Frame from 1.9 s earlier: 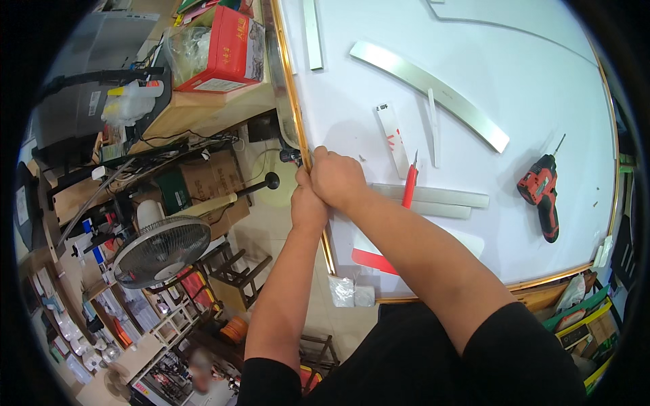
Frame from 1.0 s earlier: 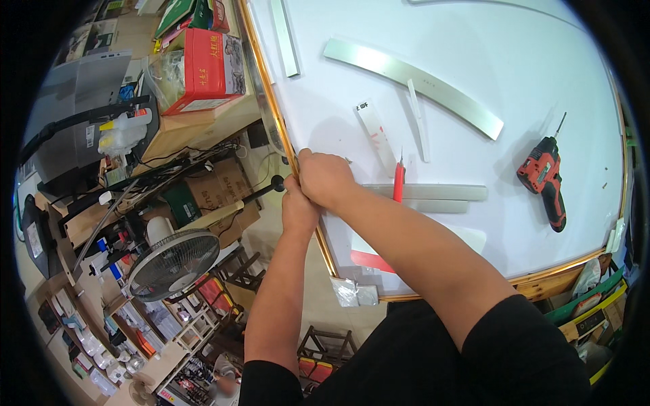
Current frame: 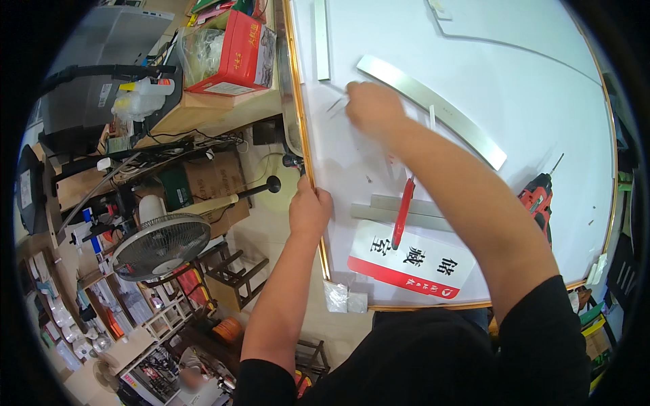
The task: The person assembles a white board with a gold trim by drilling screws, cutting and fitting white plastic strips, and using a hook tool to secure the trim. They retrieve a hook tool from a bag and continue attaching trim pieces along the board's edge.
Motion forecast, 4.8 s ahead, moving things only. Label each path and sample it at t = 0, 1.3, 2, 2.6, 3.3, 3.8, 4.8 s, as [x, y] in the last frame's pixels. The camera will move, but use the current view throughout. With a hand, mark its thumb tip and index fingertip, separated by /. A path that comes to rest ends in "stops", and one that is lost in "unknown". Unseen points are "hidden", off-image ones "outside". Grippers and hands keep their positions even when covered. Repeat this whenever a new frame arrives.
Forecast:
bent metal hook tool: [336, 103] [459, 62] stops
white plastic strip with red print: [390, 162] [390, 162] [390, 162] [390, 162] [403, 85] [328, 146] [323, 150]
left hand: [320, 189]/[309, 183] [298, 160]/[278, 149] [300, 165]/[284, 159] [319, 195]/[298, 186] [295, 289]/[289, 279] [296, 239]/[294, 226] [330, 196]/[324, 161]
right hand: [354, 103]/[355, 100] [448, 205]/[449, 190] [441, 210]/[439, 200] [430, 164]/[437, 152] [394, 103]/[410, 105] [332, 162]/[342, 153] [322, 166]/[333, 155]

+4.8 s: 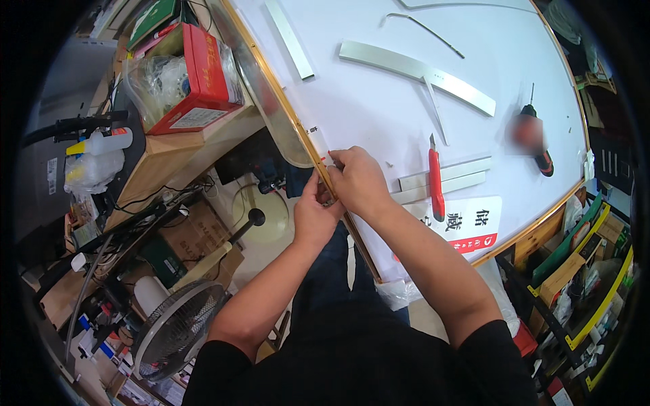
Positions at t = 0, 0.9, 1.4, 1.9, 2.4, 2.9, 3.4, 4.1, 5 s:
left hand: [348, 199]/[326, 166] [352, 211]/[339, 184] [328, 192]/[321, 168] [330, 194]/[322, 164] [329, 194]/[323, 163] [341, 194]/[330, 181] [315, 166]/[327, 164] [308, 160]/[329, 155] [334, 163]/[319, 171]
right hand: [331, 170]/[336, 156] [323, 171]/[335, 161] [350, 167]/[354, 158] [339, 172]/[336, 148] [338, 163]/[329, 144] [353, 205]/[353, 186] [374, 243]/[371, 227] [366, 216]/[367, 196] [480, 255]/[480, 245]

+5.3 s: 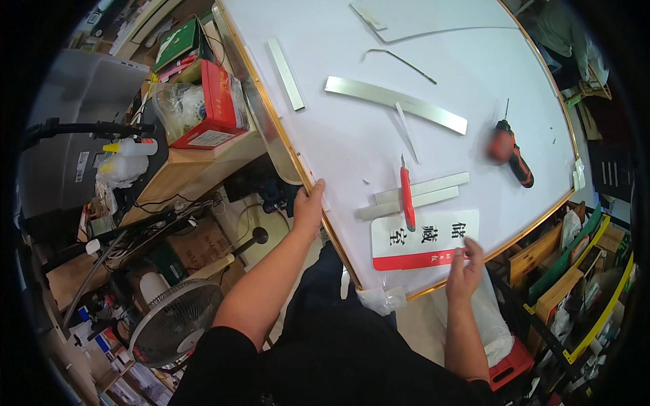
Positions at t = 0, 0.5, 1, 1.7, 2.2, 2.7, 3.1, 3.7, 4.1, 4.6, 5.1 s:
left hand: [320, 179]/[320, 182] [317, 175]/[318, 180] [319, 176]/[321, 176] [309, 169]/[323, 172] [309, 169]/[310, 176] [291, 170]/[308, 183] [286, 203]/[296, 214] [288, 214]/[281, 205] [274, 212]/[265, 198] [280, 189]/[284, 165] [302, 176]/[310, 173]
right hand: [456, 253]/[467, 241] [476, 262]/[462, 256] [473, 258]/[459, 255] [474, 265]/[462, 256] [472, 262]/[457, 254] [469, 262]/[454, 255] [469, 277]/[457, 272] [434, 299]/[440, 293] [432, 280]/[442, 272] [435, 258]/[448, 248] [418, 250]/[432, 241]

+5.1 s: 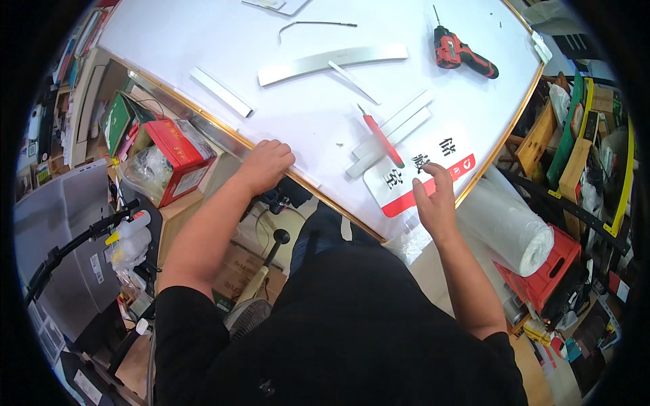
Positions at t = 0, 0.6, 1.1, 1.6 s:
red utility knife: [382, 138] [376, 132] [320, 155] [287, 160]
left hand: [283, 168]/[288, 163] [270, 164]/[267, 137] [289, 173]/[282, 166] [290, 172]/[285, 163]
right hand: [417, 183]/[426, 169] [377, 143]/[382, 124] [316, 163]/[324, 148] [290, 164]/[299, 163]

